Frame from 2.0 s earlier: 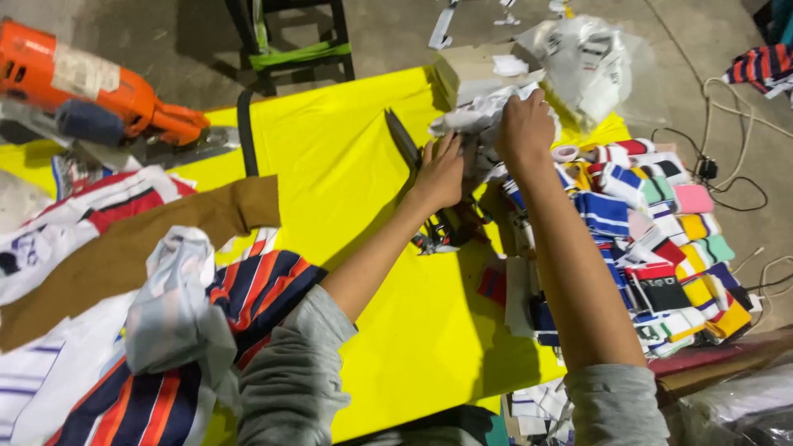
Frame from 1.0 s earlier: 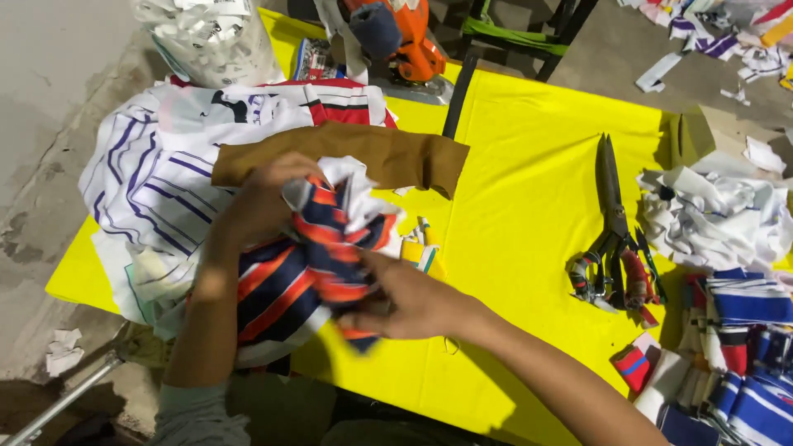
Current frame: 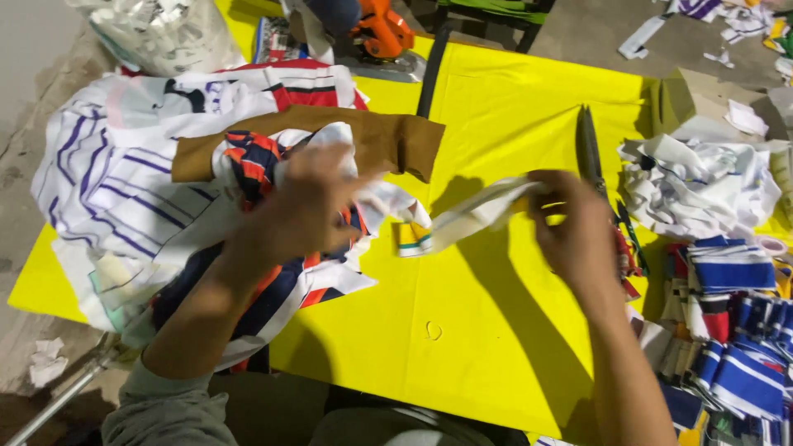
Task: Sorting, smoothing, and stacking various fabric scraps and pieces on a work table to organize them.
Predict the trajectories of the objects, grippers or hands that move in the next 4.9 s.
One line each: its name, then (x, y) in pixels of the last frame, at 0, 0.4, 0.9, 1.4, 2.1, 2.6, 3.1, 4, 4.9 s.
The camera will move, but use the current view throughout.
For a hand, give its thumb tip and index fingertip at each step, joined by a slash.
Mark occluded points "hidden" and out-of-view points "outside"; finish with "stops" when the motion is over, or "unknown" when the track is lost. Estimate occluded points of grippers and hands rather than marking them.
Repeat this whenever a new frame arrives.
yellow ribbed strip with green and white stripes: (446, 225) (509, 269) (515, 252) (499, 230) (515, 224) (531, 238) (536, 218) (465, 194) (525, 223)
navy and orange striped fabric with pale reverse: (297, 186) (319, 181) stops
left hand: (357, 233)/(382, 172) (483, 242)/(511, 239) (484, 232)/(491, 224) (487, 192)/(481, 198) (506, 193)/(480, 139) (525, 217)/(540, 178) (529, 205)/(552, 174) (451, 127)/(421, 94) (520, 344)/(517, 314)
right hand: (537, 210)/(532, 174) (539, 285)/(511, 286) (503, 255)/(528, 225) (511, 243)/(506, 221) (528, 227)/(511, 206) (517, 253)/(510, 217) (520, 244)/(489, 258) (501, 249)/(492, 259) (532, 253)/(558, 191)

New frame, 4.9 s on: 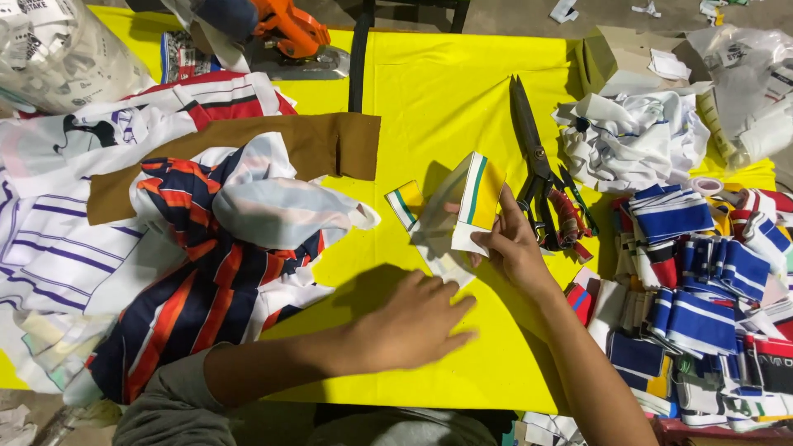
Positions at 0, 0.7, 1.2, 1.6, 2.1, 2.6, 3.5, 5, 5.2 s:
yellow ribbed strip with green and white stripes: (463, 211) (441, 237) (464, 219) (429, 222) (418, 193) (410, 194) (420, 212) (431, 234) (438, 240)
left hand: (475, 332)/(471, 302) (423, 206)/(419, 169) (438, 218)/(435, 201) (400, 167)/(410, 153) (383, 154)/(393, 156) (386, 137)/(378, 136) (431, 216)/(415, 183) (402, 219)/(410, 165) (395, 213)/(411, 168)
right hand: (474, 239)/(491, 173) (457, 273)/(431, 222) (530, 288)/(487, 255) (475, 253)/(450, 216) (453, 250)/(444, 196) (453, 252)/(448, 202) (467, 277)/(457, 269) (492, 313)/(489, 303) (513, 308)/(505, 302)

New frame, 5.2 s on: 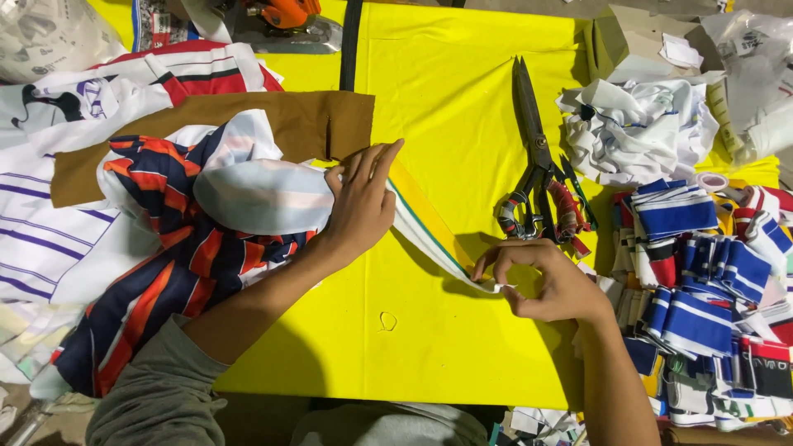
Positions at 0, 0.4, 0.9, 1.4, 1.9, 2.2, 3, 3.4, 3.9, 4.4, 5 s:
yellow ribbed strip with green and white stripes: (428, 223) (444, 221) (422, 222) (444, 249) (448, 248) (455, 232) (424, 208) (439, 218) (454, 226) stops
left hand: (383, 192)/(402, 144) (383, 186)/(400, 163) (395, 162)/(406, 160) (444, 220)/(471, 205) (456, 234)/(476, 223) (447, 217)/(452, 238) (402, 167)/(401, 166) (441, 202)/(456, 206) (441, 230)/(455, 211) (445, 230)/(459, 207) (452, 236)/(453, 213)
right hand: (504, 297)/(496, 291) (539, 268)/(528, 257) (484, 270)/(472, 263) (461, 238)/(456, 231) (469, 234)/(463, 226) (468, 232)/(484, 184) (448, 240)/(453, 218) (453, 237)/(447, 219) (464, 226)/(458, 219) (457, 227)/(456, 223) (461, 223)/(468, 216)

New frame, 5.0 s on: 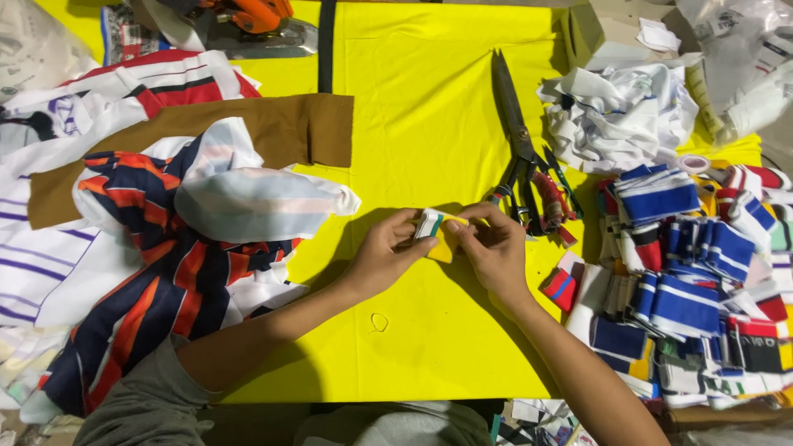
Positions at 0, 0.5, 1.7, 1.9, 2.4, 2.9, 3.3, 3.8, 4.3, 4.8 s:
yellow ribbed strip with green and white stripes: (440, 233) (556, 259) (762, 288) stops
navy and orange striped fabric with pale reverse: (213, 201) (213, 201) (213, 201) (213, 201) (213, 201) (209, 176) (200, 163) (218, 176) (231, 178) (231, 178)
thin white fabric scrap: hidden hidden hidden hidden hidden (230, 261) (244, 235) (400, 211) (484, 190) (472, 155)
left hand: (438, 239)/(439, 215) (560, 265)/(558, 244) (744, 302)/(760, 300) (752, 310)/(763, 300) (381, 205)/(378, 173) (148, 179)/(119, 152) (120, 178)/(87, 154) (342, 229)/(344, 199) (459, 177)/(479, 189) (459, 100)/(483, 113)
right hand: (447, 226)/(453, 219) (591, 278)/(593, 260) outside outside (434, 266)/(442, 261) (235, 225)/(244, 202) (264, 221)/(261, 212) (443, 187)/(429, 192) (515, 192)/(514, 198) (461, 212)/(460, 218)

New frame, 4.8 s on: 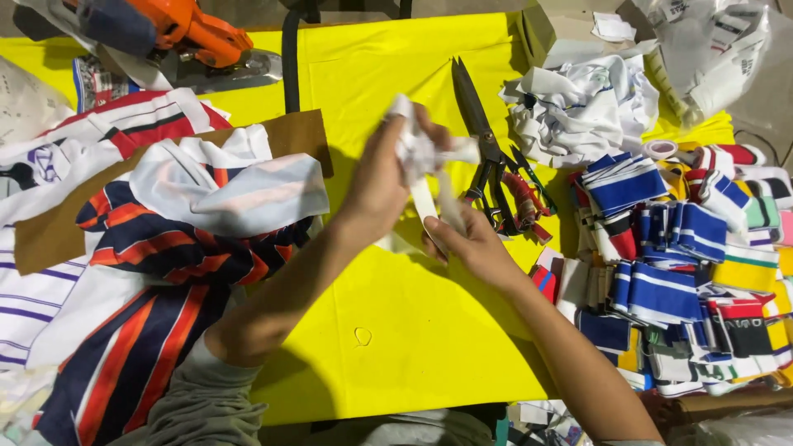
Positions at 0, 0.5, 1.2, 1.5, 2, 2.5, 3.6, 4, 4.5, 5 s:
navy and orange striped fabric with pale reverse: (208, 208) (208, 208) (208, 208) (208, 208) (208, 208) (185, 222) (228, 239) (283, 234) (260, 267) (260, 267)
navy and orange striped fabric with white edge: (124, 357) (124, 357) (124, 357) (124, 357) (124, 357) (128, 371) (107, 386) (116, 384) (146, 376) (162, 362)
thin white fabric scrap: (424, 167) (437, 220) (447, 216) (447, 218) hidden hidden hidden hidden hidden hidden
brown fabric strip: (174, 155) (174, 155) (174, 155) (174, 155) (174, 155) (174, 155) (174, 155) (196, 175) (163, 175) (163, 175)
left hand: (401, 116)/(427, 126) (439, 242)/(444, 236) (435, 232)/(449, 197) (438, 231)/(431, 191) (449, 245)/(449, 225) (217, 367)/(160, 287) (127, 288)/(25, 250) (148, 292)/(148, 313) (193, 268)/(192, 266) (110, 249)/(95, 257)
right hand: (427, 223)/(427, 228) (447, 206)/(434, 213) (451, 210)/(439, 189) (443, 227)/(436, 217) (478, 175)/(470, 169) (255, 299)/(237, 214) (240, 273)/(281, 235) (221, 243)/(200, 223) (102, 244)/(54, 211) (122, 208)/(69, 166)

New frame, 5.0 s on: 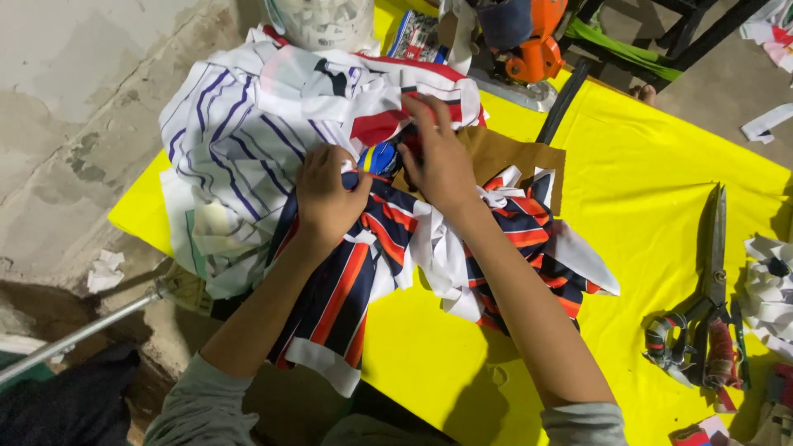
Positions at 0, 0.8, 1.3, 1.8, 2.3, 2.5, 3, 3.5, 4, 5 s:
red fabric with white stripes and black trim: (409, 146) (417, 218) (454, 179) (459, 172) (453, 169) (485, 181) (555, 217) (555, 272) (553, 267) (532, 275)
left hand: (359, 171)/(350, 171) (393, 221)/(425, 174) (389, 201)/(414, 176) (447, 151)/(453, 165) (411, 159)/(420, 120) (474, 210)/(505, 164) (529, 165)/(544, 159) (529, 168)/(544, 144) (574, 372)/(610, 353) (574, 299)/(585, 229)
right hand: (401, 149)/(402, 99) (456, 259)/(461, 260) (528, 167)/(518, 161) (495, 177)/(495, 169) (513, 163)/(498, 158) (525, 192)/(499, 142) (770, 266)/(747, 266) (708, 309)/(699, 316) (756, 293)/(735, 336) (573, 318)/(611, 259)

